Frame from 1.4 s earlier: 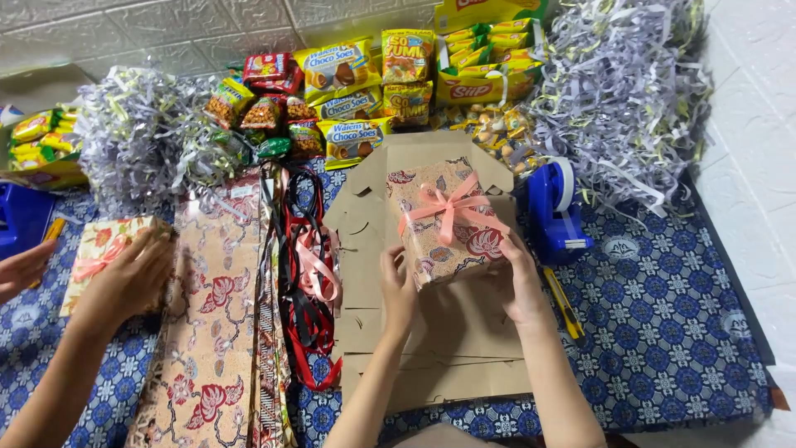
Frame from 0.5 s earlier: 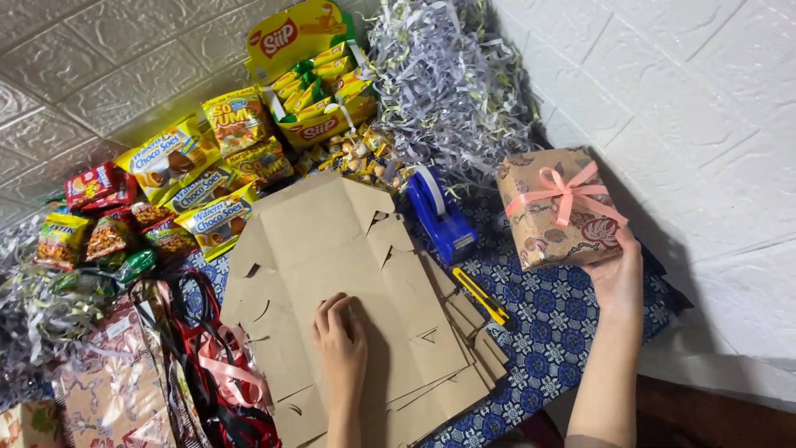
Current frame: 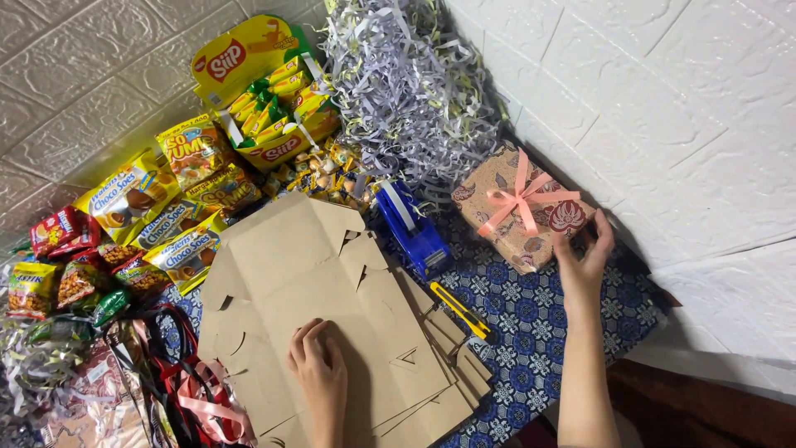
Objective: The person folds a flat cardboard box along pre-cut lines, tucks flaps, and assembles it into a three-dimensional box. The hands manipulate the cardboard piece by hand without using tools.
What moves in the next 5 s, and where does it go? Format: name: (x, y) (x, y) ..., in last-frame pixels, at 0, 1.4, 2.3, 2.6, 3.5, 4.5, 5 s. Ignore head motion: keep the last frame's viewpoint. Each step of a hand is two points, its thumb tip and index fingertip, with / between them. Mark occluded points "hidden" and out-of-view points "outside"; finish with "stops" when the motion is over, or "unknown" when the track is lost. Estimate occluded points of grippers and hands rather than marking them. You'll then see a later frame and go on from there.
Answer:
tan batik gift box with pink bow: (522, 207) (493, 150) (493, 157) stops
left hand: (326, 343)/(326, 325) (327, 341)/(326, 324) (334, 337)/(329, 323) (335, 329)/(329, 315) (332, 331)/(319, 307) (327, 323)/(312, 293) (328, 322)/(311, 292)
right hand: (559, 235)/(597, 212) (477, 196)/(476, 168) (393, 320)/(391, 282) (382, 315)/(378, 282) (326, 304)/(322, 274) stops

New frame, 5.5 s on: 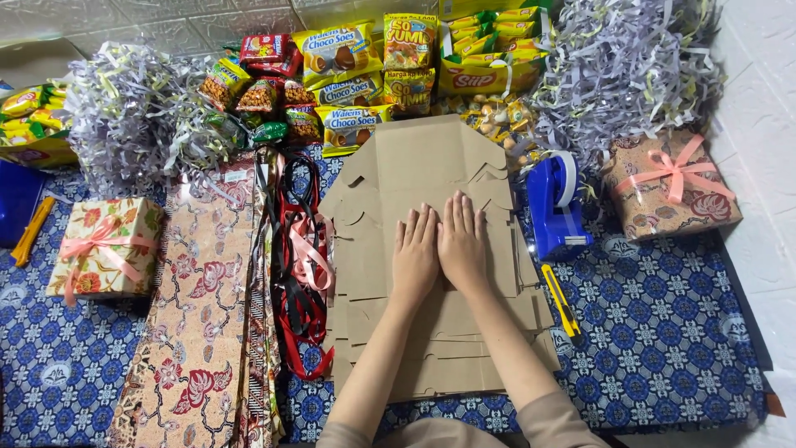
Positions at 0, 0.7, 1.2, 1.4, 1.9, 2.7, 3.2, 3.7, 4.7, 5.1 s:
left hand: (432, 243)/(432, 212) (367, 267)/(363, 248) (357, 277)/(347, 250) (382, 267)/(378, 243) (422, 244)/(411, 218) (425, 230)/(413, 203) stops
right hand: (439, 226)/(449, 201) (439, 226)/(448, 201) (440, 227)/(450, 202) (440, 227)/(448, 202) (440, 226)/(448, 201) (441, 212)/(449, 188) (440, 223)/(447, 198) (437, 242)/(442, 216) stops

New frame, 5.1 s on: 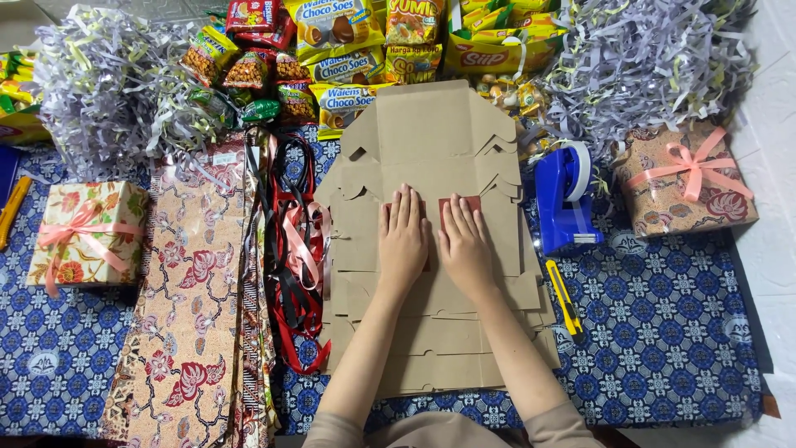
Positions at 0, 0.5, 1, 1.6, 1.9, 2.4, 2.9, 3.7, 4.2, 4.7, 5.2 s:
left hand: (425, 221)/(414, 192) (425, 221)/(414, 191) (421, 225)/(432, 192) (426, 229)/(442, 206) (425, 227)/(441, 205) (426, 228)/(440, 207) (425, 228)/(440, 207) (425, 231)/(442, 204) (406, 223)/(422, 204) (334, 284)/(339, 266) (348, 282)/(353, 260)
right hand: (439, 232)/(444, 204) (439, 232)/(443, 205) (439, 232)/(443, 204) (443, 234)/(443, 204) (478, 225)/(478, 202) (528, 260)/(529, 242) (502, 254)/(497, 235) (431, 265)/(435, 234) (426, 269)/(423, 240) stops

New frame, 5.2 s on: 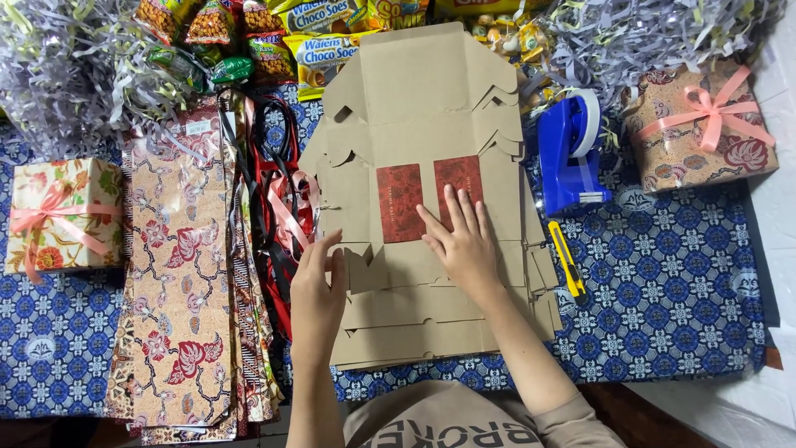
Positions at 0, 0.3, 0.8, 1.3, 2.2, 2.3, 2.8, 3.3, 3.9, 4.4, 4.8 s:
left hand: (338, 256)/(342, 233) (356, 257)/(348, 238) (380, 257)/(381, 250) (407, 258)/(417, 231) (417, 223)/(412, 191) (424, 227)/(422, 195) (446, 237)/(452, 202) (447, 239)/(451, 203) (445, 237)/(449, 200) (444, 236)/(445, 198) (445, 239)/(442, 200)
right hand: (421, 236)/(415, 207) (421, 236)/(416, 207) (420, 236)/(415, 207) (423, 236)/(415, 208) (436, 235)/(432, 201) (442, 234)/(435, 199) (464, 238)/(450, 197) (455, 233)/(446, 199) (519, 155)/(523, 119) (498, 136)/(514, 101) (440, 149)/(441, 123)

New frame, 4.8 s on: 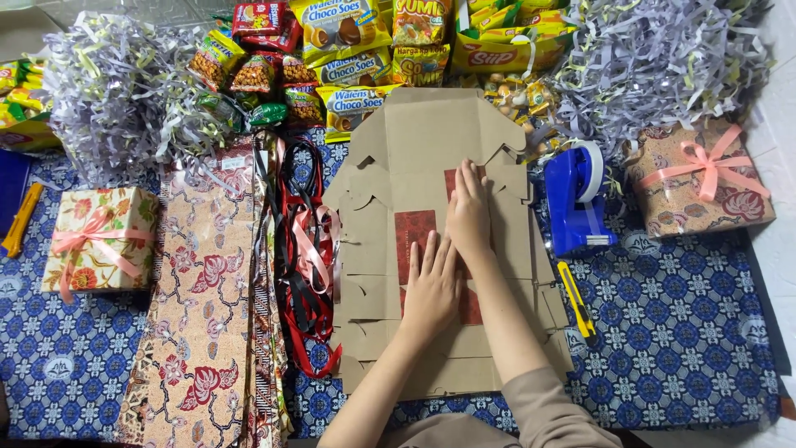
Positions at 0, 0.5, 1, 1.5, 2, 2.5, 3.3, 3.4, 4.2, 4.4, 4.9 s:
left hand: (459, 275)/(457, 238) (410, 243)/(410, 223) (417, 227)/(398, 194) (430, 203)/(415, 172) (433, 205)/(415, 182) (439, 204)/(421, 176) stops
right hand: (455, 191)/(457, 167) (439, 194)/(456, 166) (440, 194)/(456, 165) (439, 195)/(454, 166) (455, 184)/(453, 180) (448, 192)/(453, 165) (435, 193)/(453, 165) (434, 193)/(453, 165) (435, 193)/(453, 165) (435, 194)/(452, 165) (446, 192)/(451, 166)

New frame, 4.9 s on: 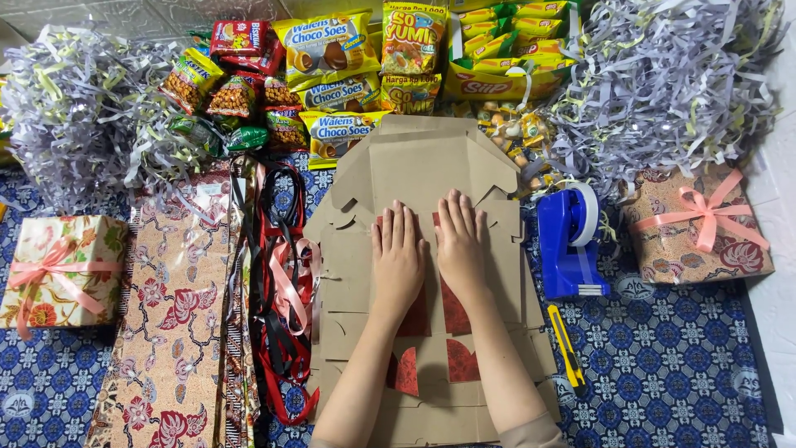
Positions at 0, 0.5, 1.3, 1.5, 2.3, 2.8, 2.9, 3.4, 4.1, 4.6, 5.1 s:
left hand: (422, 241)/(408, 210) (422, 241)/(408, 210) (422, 241)/(411, 209) (426, 252)/(434, 218) (431, 257)/(442, 220) (441, 257)/(443, 223) (441, 257)/(443, 223) (439, 258)/(444, 223) (427, 262)/(414, 213) (385, 248)/(387, 218) (403, 241)/(369, 209)
right hand: (434, 227)/(440, 200) (438, 228)/(440, 201) (450, 234)/(440, 202) (451, 238)/(440, 207) (445, 222)/(443, 202) (464, 224)/(500, 192) (466, 224)/(502, 192) (464, 232)/(475, 202) (432, 229)/(439, 197) (409, 240)/(438, 196) (408, 239)/(438, 194)

